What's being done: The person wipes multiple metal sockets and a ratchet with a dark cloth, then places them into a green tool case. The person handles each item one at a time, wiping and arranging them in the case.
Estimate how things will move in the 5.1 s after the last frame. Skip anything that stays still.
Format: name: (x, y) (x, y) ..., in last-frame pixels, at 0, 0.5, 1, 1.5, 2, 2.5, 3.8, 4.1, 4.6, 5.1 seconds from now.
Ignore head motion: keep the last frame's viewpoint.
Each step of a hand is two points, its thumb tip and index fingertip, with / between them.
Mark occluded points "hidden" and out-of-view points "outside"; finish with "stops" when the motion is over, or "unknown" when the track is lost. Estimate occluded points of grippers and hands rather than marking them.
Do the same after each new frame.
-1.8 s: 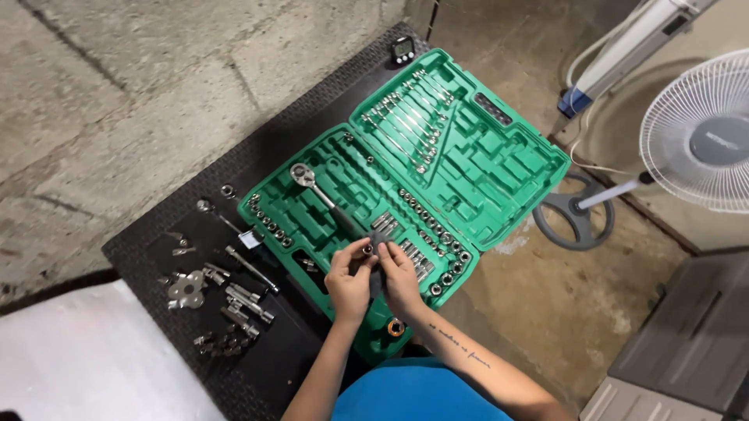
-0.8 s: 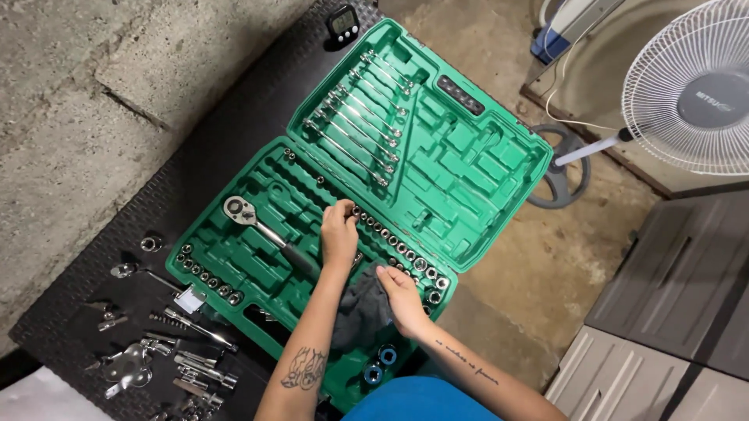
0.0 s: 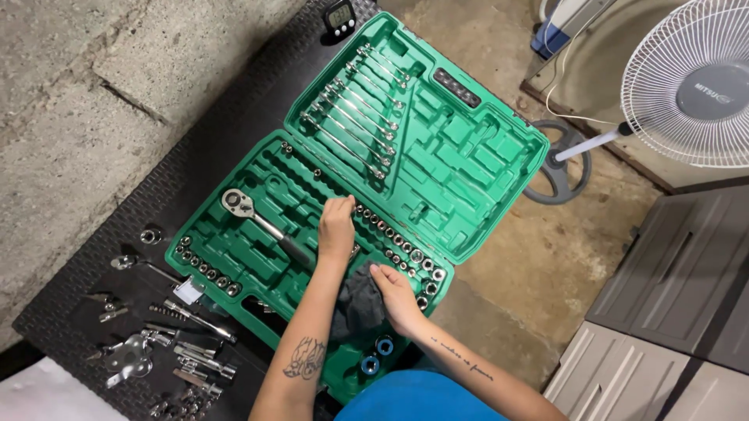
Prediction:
dark gray cloth: (358, 304) (345, 313) (260, 354) (239, 359) (229, 397) (228, 404) (269, 388) (291, 366) (315, 330) (340, 336)
small chrome socket: hidden hidden hidden hidden hidden hidden (242, 357) (255, 327) (312, 326) (336, 316)
left hand: (351, 205)/(352, 203) (321, 232)/(320, 219) (202, 344)/(202, 334) outside outside (142, 394)/(136, 388) (249, 369)/(245, 353) (268, 339)/(254, 333) (320, 343)/(314, 339) (343, 336)/(337, 327)
right hand: (375, 268)/(368, 279) (353, 283)/(345, 289) (252, 345)/(246, 332) (219, 365)/(210, 368) (207, 392)/(199, 387) (212, 388)/(202, 382) (259, 354)/(248, 349) (298, 324)/(284, 322) (314, 329)/(322, 325) (337, 310)/(347, 314)

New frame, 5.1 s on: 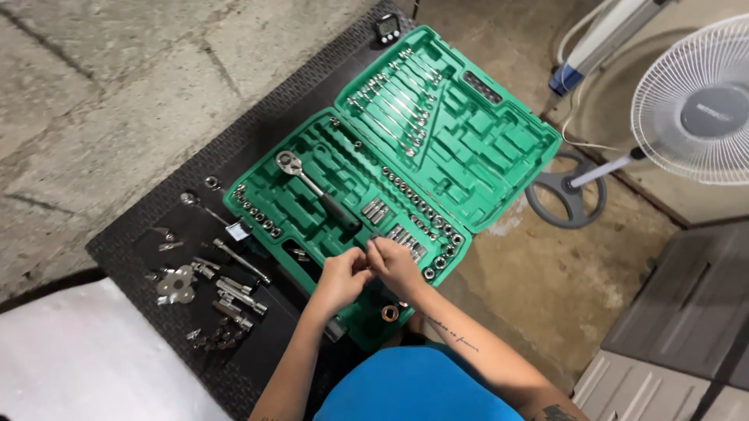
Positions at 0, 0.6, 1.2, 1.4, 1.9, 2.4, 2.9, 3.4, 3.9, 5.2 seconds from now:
dark gray cloth: (370, 271) (408, 274) (403, 271) (399, 272) (308, 292) (274, 308) (278, 310) (308, 289) (310, 292) (317, 259)
small chrome socket: (366, 257) (396, 211) stops
small chrome socket: hidden hidden hidden hidden hidden hidden (203, 311) (276, 278) (287, 261) (310, 257)
left hand: (372, 272)/(366, 266) (400, 213)/(403, 203) (401, 217)/(403, 203) (386, 216)/(388, 205) (260, 281)/(259, 271) (205, 321)/(196, 322) (200, 314)/(205, 312) (275, 274)/(276, 274) (285, 263)/(285, 251) (314, 280)/(294, 242)
right hand: (369, 247)/(376, 255) (445, 233)/(434, 240) (434, 229)/(424, 236) (420, 227)/(413, 235) (300, 261)/(292, 270) (254, 298)/(253, 302) (277, 294)/(267, 298) (303, 273)/(303, 266) (304, 267)/(296, 259) (310, 256)/(318, 253)

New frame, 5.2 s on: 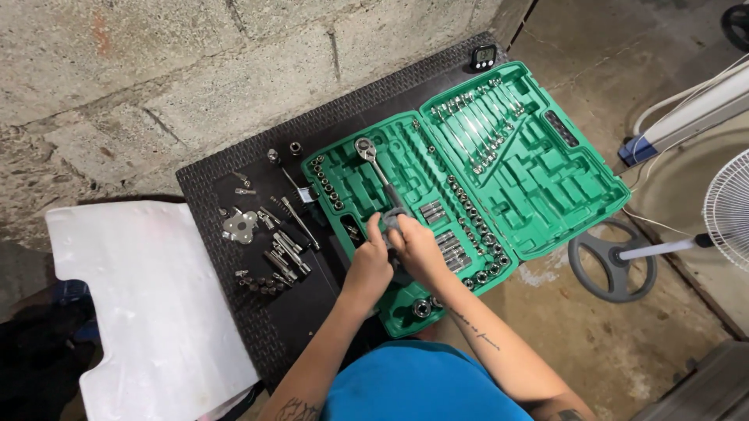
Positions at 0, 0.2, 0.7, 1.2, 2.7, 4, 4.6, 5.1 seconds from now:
dark gray cloth: (393, 234) (396, 234) (465, 249) (479, 265) (482, 265) (477, 260) (354, 245) (323, 278)
small chrome socket: (386, 232) (388, 232) (399, 228) (457, 208) (464, 206) (453, 217) stops
left hand: (382, 254)/(374, 214) (387, 249)/(386, 222) (412, 232)/(405, 224) (460, 212)/(460, 203) (464, 207)/(468, 199) (409, 207)/(406, 195) (289, 259)/(288, 251) (281, 293)/(276, 287)
right hand: (389, 229)/(395, 229) (395, 224)/(397, 230) (510, 208)/(499, 211) (530, 241)/(519, 239) (528, 232)/(515, 235) (511, 222)/(493, 226) (367, 200)/(346, 210) (342, 259)/(320, 253)

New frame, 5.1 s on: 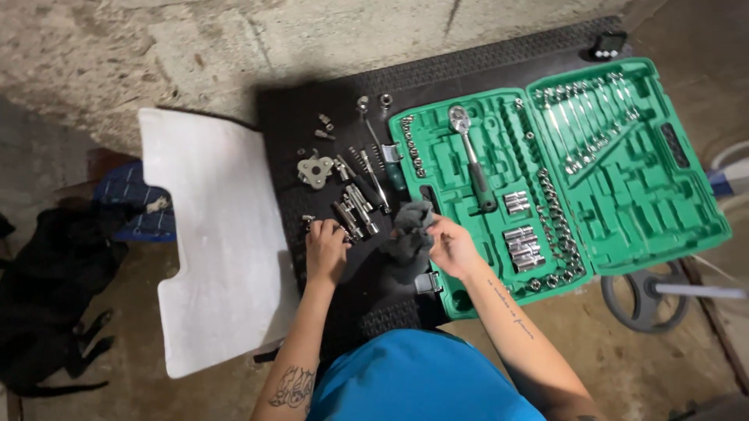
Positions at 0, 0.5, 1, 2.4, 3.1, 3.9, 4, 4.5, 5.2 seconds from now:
dark gray cloth: (407, 242) (406, 250) (444, 237) (420, 253) (426, 249) (448, 255) (447, 256) (451, 256) (460, 257)
small chrome socket: (341, 237) (377, 216) (438, 226) (449, 221) (449, 224) (476, 239) (475, 238) (484, 232) (491, 235)
left hand: (348, 245)/(345, 238) (368, 217)/(368, 209) (426, 227)/(434, 215) (429, 247)/(436, 243) (435, 220)/(436, 215) (458, 232)/(472, 230) (456, 225)/(468, 230) (457, 207)/(488, 234) (472, 226)/(480, 222)
right hand: (433, 229)/(409, 217) (435, 245)/(418, 236) (468, 238)/(450, 223) (449, 228)/(438, 221) (446, 236)/(444, 225) (478, 242)/(480, 232) (475, 245)/(483, 233) (480, 242)/(488, 225) (504, 240)/(508, 227)

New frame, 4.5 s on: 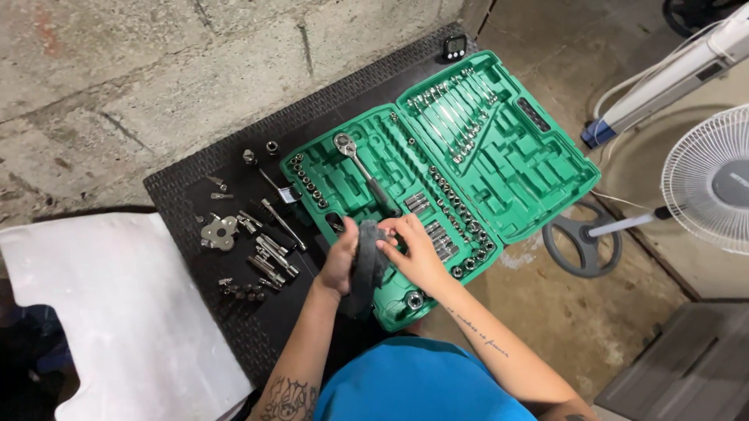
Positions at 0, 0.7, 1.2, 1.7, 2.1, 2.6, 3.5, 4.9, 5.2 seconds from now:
dark gray cloth: (365, 267) (381, 264) (384, 265) (372, 254) (373, 256) (376, 255) (358, 260) (342, 224) (359, 218)
small chrome socket: (384, 235) (398, 235) (417, 231) (450, 185) (439, 190) (438, 191) hidden hidden hidden
large chrome socket: (272, 147) (272, 147) (272, 147) (272, 147) (272, 147) (272, 147) (272, 147) (277, 148) (305, 153)
left hand: (354, 221)/(391, 236) (382, 232)/(389, 226) (375, 230)/(383, 229) (390, 228)/(373, 223) (388, 225)/(375, 224) (387, 224)/(376, 223) (335, 218)/(335, 223) (278, 153)/(271, 140) (295, 155)/(303, 146)
right hand: (381, 245)/(382, 228) (407, 236)/(406, 223) (419, 231)/(413, 230) (455, 185)/(451, 181) (440, 192)/(438, 187) (439, 192)/(436, 190) (359, 232)/(356, 239) (362, 197)/(361, 196) (395, 179)/(381, 189)

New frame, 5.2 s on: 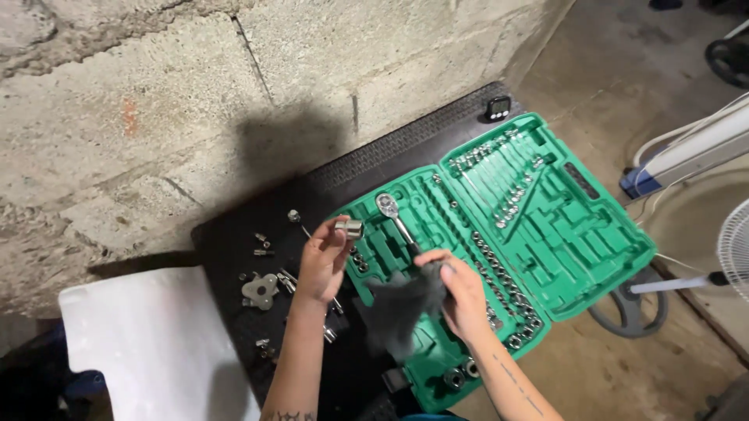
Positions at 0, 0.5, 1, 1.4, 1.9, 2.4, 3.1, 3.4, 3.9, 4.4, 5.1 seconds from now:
dark gray cloth: (404, 306) (422, 317) (429, 326) (452, 298) (430, 312) (422, 318) (428, 325) (418, 316) (418, 318) (422, 319) (459, 287)
large chrome socket: (349, 228) (390, 251) (427, 268) (428, 266) (418, 265) (416, 267) (425, 264) (411, 262) (411, 263) (408, 266) (394, 256)
left hand: (340, 231)/(347, 219) (371, 248)/(394, 236) (419, 268)/(431, 251) (427, 264)/(423, 252) (421, 263)/(412, 251) (425, 264)/(424, 254) (412, 276)/(418, 251) (415, 261)/(412, 247) (416, 260)/(409, 245) (420, 263)/(416, 249) (410, 265)/(403, 248)
right hand: (444, 269)/(428, 276) (430, 296)/(418, 274) (441, 309)/(427, 271) (431, 299)/(427, 285) (431, 299)/(424, 281) (429, 299)/(420, 283) (427, 301)/(421, 277) (419, 298)/(413, 282) (419, 299)/(414, 284) (422, 303)/(415, 283) (449, 296)/(434, 274)

